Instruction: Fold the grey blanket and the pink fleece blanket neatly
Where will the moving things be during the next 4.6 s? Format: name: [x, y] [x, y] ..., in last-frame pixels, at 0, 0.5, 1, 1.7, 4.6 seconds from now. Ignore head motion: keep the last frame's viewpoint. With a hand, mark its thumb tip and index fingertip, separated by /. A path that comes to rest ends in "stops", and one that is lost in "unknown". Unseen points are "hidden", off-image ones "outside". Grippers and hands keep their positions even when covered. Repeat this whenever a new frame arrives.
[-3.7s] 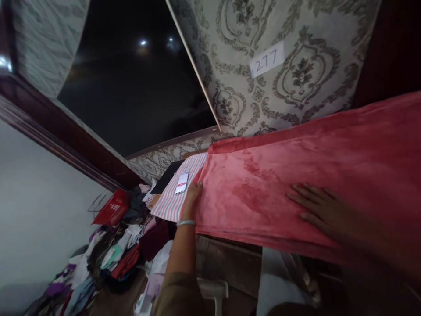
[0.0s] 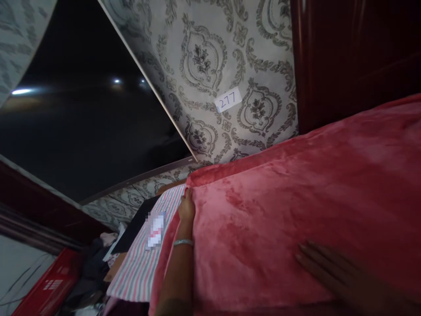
pink fleece blanket: [309, 215] [316, 209] [322, 213] [318, 201] [360, 198]
left hand: [191, 197]/[188, 189] [179, 194]/[174, 189] [175, 217]/[170, 211] [177, 215]/[173, 204] outside

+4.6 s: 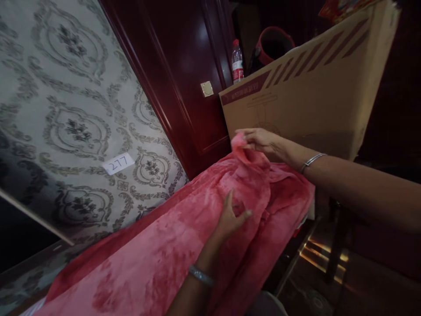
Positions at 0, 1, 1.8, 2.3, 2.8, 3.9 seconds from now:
pink fleece blanket: [204, 241] [207, 228] [203, 228] [196, 234] [195, 235] [192, 242]
left hand: [248, 211]/[232, 189] [217, 198]/[222, 199] [226, 204]/[220, 198] [217, 203]/[216, 201] [206, 198]/[207, 197] [221, 200]/[219, 202]
right hand: [242, 141]/[237, 134] [253, 169]/[257, 173] [264, 170]/[261, 166] [302, 179]/[303, 184] unknown

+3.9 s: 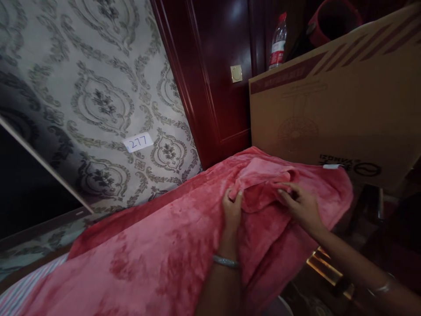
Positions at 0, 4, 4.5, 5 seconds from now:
pink fleece blanket: [207, 228] [245, 209] [243, 209] [241, 210]
left hand: [243, 192]/[239, 193] [193, 190]/[193, 188] unknown
right hand: [275, 192]/[269, 189] [377, 31]/[370, 28] unknown

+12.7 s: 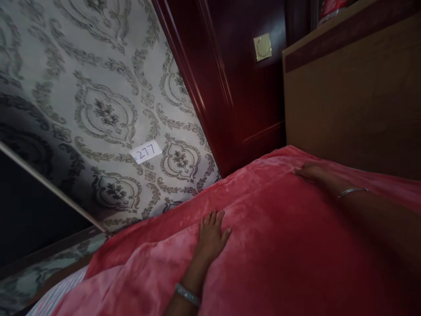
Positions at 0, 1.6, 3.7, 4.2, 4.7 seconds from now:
pink fleece blanket: [257, 241] [234, 270] [242, 265] stops
left hand: [230, 230]/[224, 213] [295, 306]/[285, 259] [225, 222]/[222, 216] [216, 209]/[217, 208] [215, 211]/[213, 211]
right hand: [291, 169]/[297, 171] outside unknown

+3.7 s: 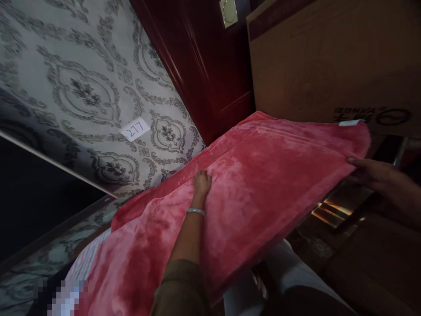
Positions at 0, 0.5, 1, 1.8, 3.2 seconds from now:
left hand: [210, 174]/[207, 172] [202, 168]/[203, 168] [202, 170]/[200, 171] [174, 194]/[174, 196] [169, 195]/[171, 197]

